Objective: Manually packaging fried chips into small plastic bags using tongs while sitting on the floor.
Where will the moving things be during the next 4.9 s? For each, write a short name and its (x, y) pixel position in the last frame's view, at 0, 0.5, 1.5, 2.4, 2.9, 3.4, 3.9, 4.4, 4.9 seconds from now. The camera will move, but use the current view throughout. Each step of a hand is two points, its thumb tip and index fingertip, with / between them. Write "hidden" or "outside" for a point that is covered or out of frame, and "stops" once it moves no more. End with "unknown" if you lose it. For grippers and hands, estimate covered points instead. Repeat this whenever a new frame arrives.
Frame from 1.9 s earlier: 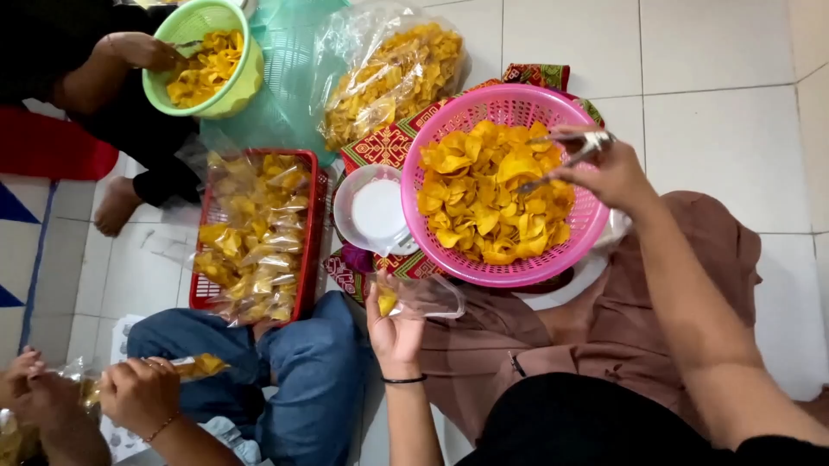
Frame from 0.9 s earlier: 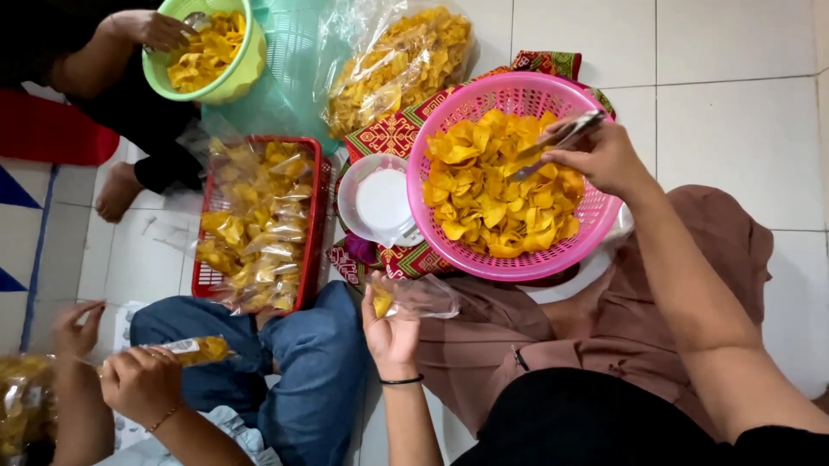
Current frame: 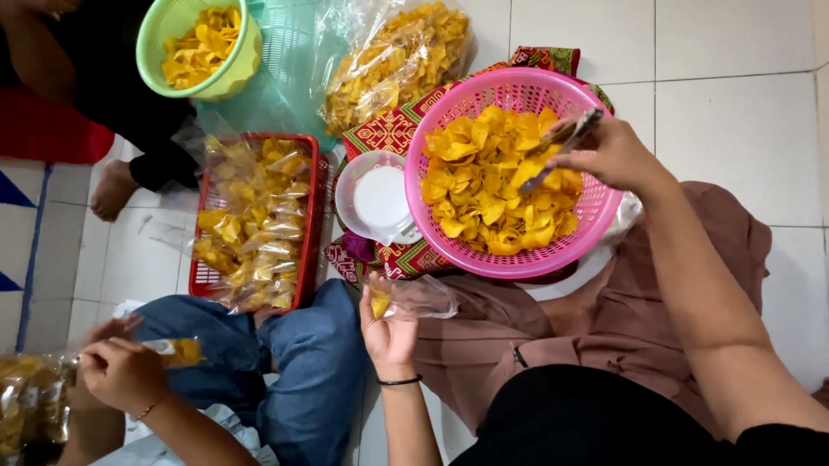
metal tongs: (562, 148) (574, 161) (566, 163) (574, 173) (612, 166) (610, 177) (619, 251) (569, 275) (554, 253)
small clear plastic bag: (412, 299) (414, 300) (412, 300) (416, 299) (418, 299) (423, 283) (421, 266) (435, 256) (468, 239)
left hand: (368, 289)/(370, 276) (368, 290)/(371, 276) (368, 289)/(370, 276) (370, 288)/(373, 276) (375, 288)/(378, 274) (378, 279)/(385, 262) (381, 258)/(387, 245) (400, 242)/(414, 226) (438, 230)/(444, 213)
right hand: (553, 169)/(558, 135) (563, 182)/(565, 141) (555, 182)/(555, 152) (556, 191)/(569, 143) (588, 185)/(605, 145) (592, 195)/(595, 167) (621, 285)/(602, 249) (589, 287)/(546, 276) (538, 276)/(530, 256)

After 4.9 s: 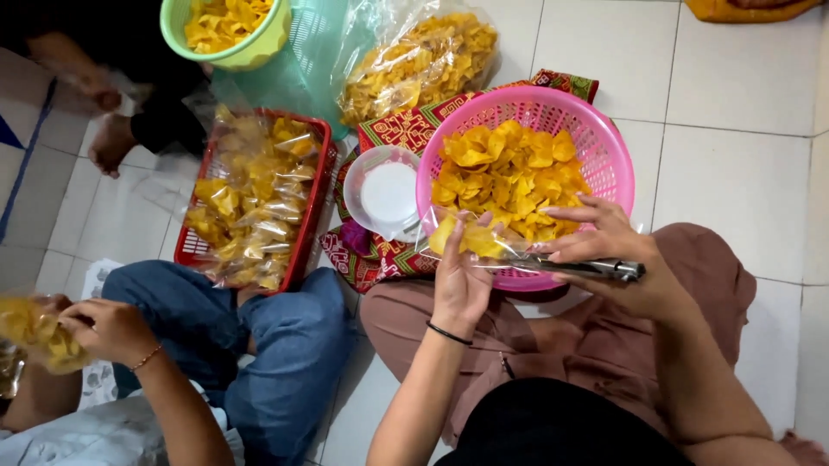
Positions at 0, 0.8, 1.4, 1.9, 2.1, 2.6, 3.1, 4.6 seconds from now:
metal tongs: (578, 267) (563, 272) (609, 260) (638, 254) (680, 236) (584, 207) (568, 209) (565, 239)
small clear plastic bag: (486, 242) (504, 238) (543, 249) (511, 284) (500, 279) (380, 268) (367, 265) (369, 272)
left hand: (459, 228)/(466, 213) (484, 231)/(518, 219) (499, 308)/(450, 245) (496, 313)/(476, 279) (486, 307)/(462, 278) (419, 297)/(412, 269) (414, 294)/(395, 264) (424, 292)/(395, 261)
right hand: (556, 287)/(555, 266) (539, 284)/(543, 261) (588, 292)/(585, 240) (623, 300)/(628, 238) (676, 285)/(682, 206) (571, 212)/(593, 180) (553, 218)/(583, 175) (547, 250)/(551, 210)

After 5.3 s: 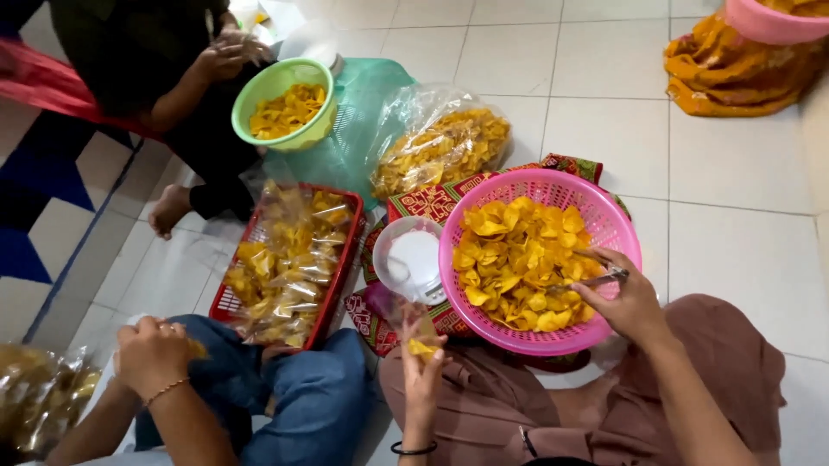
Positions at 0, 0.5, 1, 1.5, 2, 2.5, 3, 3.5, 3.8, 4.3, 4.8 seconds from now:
metal tongs: (591, 281) (576, 289) (568, 290) (543, 305) (581, 278) (545, 298) (563, 292) (555, 276) (552, 273) (578, 261) (617, 256)
small clear plastic bag: (404, 321) (423, 324) (426, 319) (429, 320) (426, 326) (415, 328) (413, 326) (409, 329) (414, 328) (405, 333) (407, 331)
left hand: (438, 350)/(421, 322) (446, 353)/(437, 327) (448, 354)/(439, 327) (453, 353)/(443, 326) (455, 361)/(434, 328) (441, 367)/(434, 335) (448, 366)/(430, 338) (438, 364)/(420, 339) (442, 364)/(425, 338) (438, 370)/(424, 345) (438, 369)/(425, 344)
right hand: (577, 294)/(591, 249) (564, 302)/(577, 256) (557, 299)/(567, 268) (534, 313)/(534, 282) (563, 288)/(566, 259) (529, 299)/(530, 271) (545, 299)/(552, 253) (534, 287)/(539, 258) (534, 284)/(548, 242) (560, 275)/(556, 250) (593, 278)/(607, 228)

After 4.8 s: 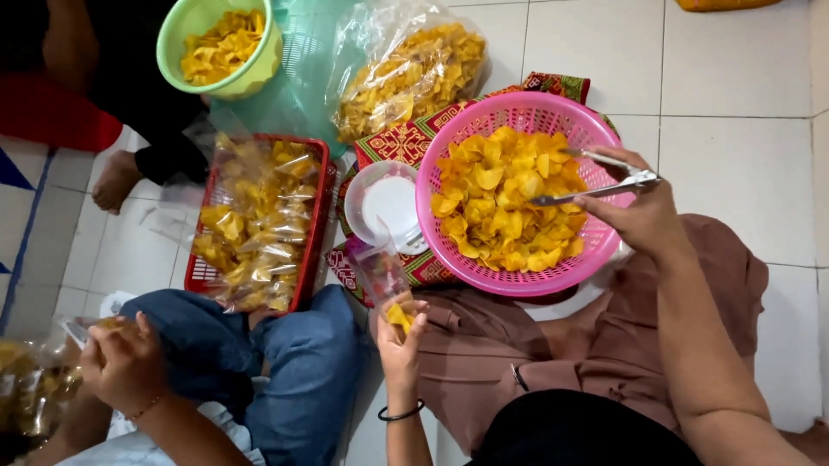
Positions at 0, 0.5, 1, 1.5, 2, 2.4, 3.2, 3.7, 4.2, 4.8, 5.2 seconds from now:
metal tongs: (601, 183) (597, 176) (647, 167) (626, 199) (612, 217) (656, 174) (560, 195) (616, 190) (604, 244) (629, 231) (575, 194)
small clear plastic bag: (386, 285) (403, 292) (436, 274) (462, 273) (478, 275) (410, 287) (362, 316) (420, 285) (452, 284) (473, 284) (351, 341)
left hand: (422, 319)/(407, 295) (429, 320)/(410, 295) (428, 307)/(398, 287) (450, 296)/(420, 270) (461, 296)/(426, 265) (435, 314)/(400, 285) (407, 335)/(379, 307) (419, 322)/(392, 294) (436, 305)/(404, 280) (455, 308)/(431, 279) (405, 325)/(375, 294)
right hand: (577, 209)/(591, 152) (584, 182)/(584, 169) (642, 172)/(637, 158) (609, 216)/(609, 191) (587, 247)/(582, 208) (621, 201)/(655, 150) (544, 206)/(548, 182) (597, 202)/(607, 181) (582, 275)/(575, 242) (610, 271)/(604, 210) (557, 210)/(573, 174)

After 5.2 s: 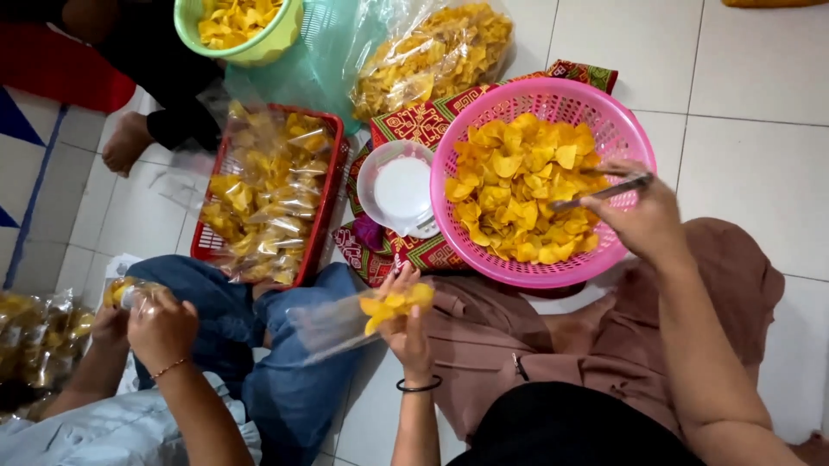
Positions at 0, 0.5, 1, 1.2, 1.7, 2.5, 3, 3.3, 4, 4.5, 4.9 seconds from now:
metal tongs: (604, 189) (597, 200) (586, 219) (590, 212) (601, 206) (595, 203) (590, 208) (588, 206) (590, 205) (586, 208) (595, 210)
small clear plastic bag: (363, 318) (435, 241) (501, 235) (507, 230) (545, 225) (556, 226) (560, 230) (557, 230) stops
left hand: (418, 307)/(389, 274) (475, 236)/(463, 222) (508, 245)/(460, 208) (504, 230)/(463, 201) (519, 234)/(487, 205) (523, 235)/(500, 206) stops
right hand: (583, 204)/(603, 169) (568, 208)/(590, 178) (559, 223)/(577, 196) (562, 223)/(582, 199) (580, 211)/(601, 201) (569, 214)/(584, 193) (577, 212)/(593, 190) (563, 219)/(584, 193) (558, 222)/(580, 193) (562, 228)/(581, 190) (571, 227)/(584, 199)

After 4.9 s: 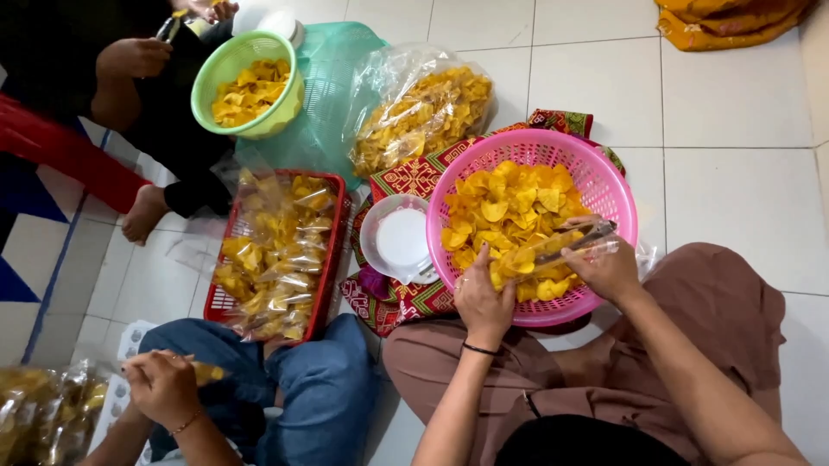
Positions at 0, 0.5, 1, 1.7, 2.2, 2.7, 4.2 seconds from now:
metal tongs: (576, 239) (572, 238) (563, 240) (565, 242) (564, 272) (605, 243) (604, 242)
small clear plastic bag: (540, 256) (541, 255) (540, 254) (530, 259) (482, 294) (437, 321) (445, 314)
left hand: (516, 272)/(486, 245) (518, 273)/(488, 245) (515, 272)/(487, 245) (519, 272)/(485, 246) (481, 314)/(452, 279) (458, 333)/(428, 309) (466, 333)/(455, 323)
right hand: (556, 257)/(565, 230) (548, 251)/(566, 235) (546, 257)/(560, 235) (543, 265)/(556, 222) (556, 281)/(552, 251) (580, 254)/(591, 213) (579, 257)/(577, 228)

